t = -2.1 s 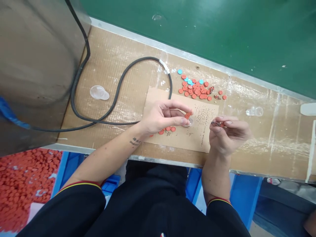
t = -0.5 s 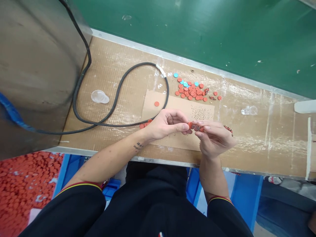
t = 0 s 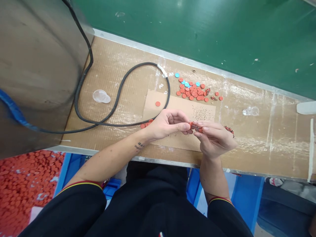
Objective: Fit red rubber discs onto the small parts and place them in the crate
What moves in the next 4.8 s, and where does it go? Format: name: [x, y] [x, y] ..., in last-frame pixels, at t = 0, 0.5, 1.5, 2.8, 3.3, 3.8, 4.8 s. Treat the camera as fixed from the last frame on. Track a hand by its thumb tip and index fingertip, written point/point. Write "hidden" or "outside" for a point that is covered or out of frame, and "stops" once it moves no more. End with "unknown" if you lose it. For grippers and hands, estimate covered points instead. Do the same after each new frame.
red rubber disc: [192, 125] [191, 125] [191, 126] [198, 128] [196, 129] [197, 128] [277, 135]
small red and metal pronged part: [197, 128] [196, 128] [195, 129] [203, 130] [202, 131] [202, 131] [285, 142]
left hand: [196, 131]/[189, 126] [196, 132]/[188, 126] [196, 135]/[189, 128] [193, 139]/[200, 130] [194, 140]/[198, 133] [193, 141]/[197, 134] [153, 93]/[157, 92]
right hand: [191, 131]/[200, 130] [190, 132]/[200, 133] [189, 133]/[198, 133] [197, 132]/[205, 135] [195, 133]/[203, 136] [194, 134]/[204, 136] [279, 143]/[293, 146]

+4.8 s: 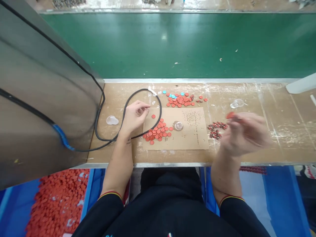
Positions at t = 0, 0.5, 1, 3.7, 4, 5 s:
red rubber disc: [230, 115] [266, 190] [216, 171] [214, 169] hidden hidden
small red and metal pronged part: [236, 118] [274, 200] [219, 176] [216, 174] hidden hidden
left hand: [147, 109]/[150, 107] [158, 118]/[157, 119] [154, 119]/[151, 113] unknown
right hand: [233, 121]/[241, 120] [268, 188]/[266, 190] [216, 169]/[216, 170] [217, 182]/[211, 177] [225, 183]/[219, 180] [233, 130]/[228, 123]

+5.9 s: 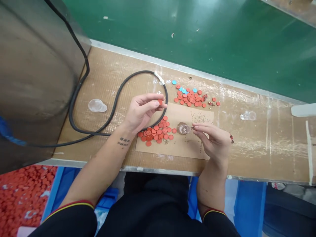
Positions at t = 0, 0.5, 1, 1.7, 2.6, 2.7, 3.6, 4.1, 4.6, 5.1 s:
red rubber disc: [160, 102] [161, 102] [160, 100] [159, 99] [160, 100] [162, 102] [184, 126] [187, 133] [188, 129] [188, 130]
small red and metal pronged part: [193, 128] [190, 129] [188, 128] [188, 128] [191, 129] [197, 128] [211, 132] [206, 137] [198, 133] [195, 134]
left hand: [162, 105]/[162, 99] [164, 100]/[161, 96] [158, 91]/[156, 94] [157, 90]/[156, 96] [158, 92]/[156, 95] [163, 94]/[159, 97] [186, 131]/[184, 123] [191, 139]/[187, 130] [191, 134]/[188, 126] [191, 135]/[187, 128]
right hand: [193, 131]/[192, 130] [189, 130]/[189, 128] [187, 130]/[188, 129] [187, 130]/[187, 129] [190, 130]/[192, 129] [194, 131]/[198, 130] [205, 135]/[218, 139] [203, 141]/[213, 139] [195, 137]/[204, 135] [193, 139]/[199, 136]

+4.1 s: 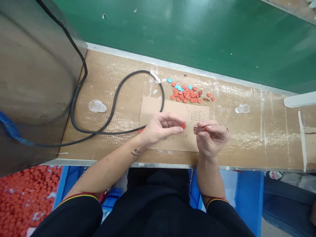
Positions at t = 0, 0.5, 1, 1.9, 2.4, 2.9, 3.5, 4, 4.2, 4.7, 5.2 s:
red rubber disc: [183, 126] [184, 122] [183, 123] [184, 125] [184, 125] [184, 125] [186, 127] [188, 126] [188, 126] [189, 127] [190, 127]
small red and metal pronged part: [200, 129] [193, 126] [190, 127] [190, 127] [190, 126] [189, 127] [191, 129] [192, 128] [193, 128] [194, 129] [195, 130]
left hand: [186, 132]/[183, 124] [186, 126]/[183, 120] [186, 128]/[183, 121] [187, 133]/[184, 123] [187, 134]/[183, 123] [187, 135]/[182, 127] [188, 136]/[186, 129] [187, 135]/[188, 129] [185, 134]/[191, 129] [185, 135]/[192, 129] [184, 136]/[195, 130]
right hand: [198, 133]/[207, 130] [191, 130]/[198, 127] [188, 131]/[194, 129] [186, 130]/[194, 129] [185, 131]/[193, 129] [185, 130]/[191, 129] [188, 133]/[193, 132] [189, 131]/[193, 133] [189, 130]/[193, 133] [190, 132]/[195, 132] [189, 134]/[198, 131]

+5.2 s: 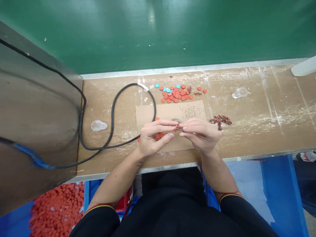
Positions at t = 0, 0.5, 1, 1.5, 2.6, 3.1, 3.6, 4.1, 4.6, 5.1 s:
red rubber disc: [176, 127] [177, 128] [178, 127] [236, 129] [217, 160] [217, 160] hidden hidden hidden hidden
small red and metal pronged part: [181, 128] [181, 128] [182, 128] [244, 132] [221, 164] [220, 164] hidden hidden hidden hidden
red rubber disc: hidden hidden hidden hidden [159, 125] [150, 118] [148, 114] [147, 109] [145, 105] [147, 109]
small red and metal pronged part: hidden hidden hidden hidden hidden hidden hidden hidden [223, 129] [195, 111]
left hand: [174, 136]/[179, 129] [174, 137]/[179, 129] [175, 137]/[179, 130] [150, 120]/[151, 117] [159, 129]/[155, 126] [150, 121]/[145, 116] unknown
right hand: [178, 134]/[182, 130] [179, 133]/[183, 130] [179, 130]/[180, 132] [236, 134]/[257, 137] [219, 160]/[219, 160] [219, 162]/[217, 159] [226, 166]/[225, 162] [223, 136]/[219, 131] [223, 132]/[221, 124] [196, 114]/[194, 111]

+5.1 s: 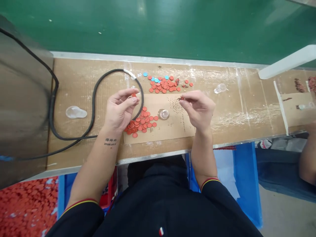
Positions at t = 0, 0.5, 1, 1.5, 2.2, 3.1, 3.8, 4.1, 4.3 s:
red rubber disc: [134, 95] [136, 96] [136, 96] [138, 96] [138, 95] [138, 95] [138, 96] [150, 106] [157, 110]
small red and metal pronged part: [182, 99] [169, 112] [169, 111] [168, 111] [167, 111] [167, 111] [171, 110] [180, 111] [180, 112]
left hand: [140, 99]/[133, 93] [139, 100]/[136, 93] [139, 98]/[135, 94] [140, 99]/[136, 93] [140, 99]/[136, 92] [140, 99]/[136, 92] [141, 99]/[137, 93] [152, 109]/[152, 102] [159, 116]/[160, 109]
right hand: [182, 102]/[180, 100] [167, 114]/[166, 112] [169, 112]/[166, 112] [169, 111]/[167, 113] [169, 112]/[165, 113] [169, 112]/[166, 113] [171, 111]/[170, 111] [179, 112]/[183, 111] [180, 113]/[182, 111]

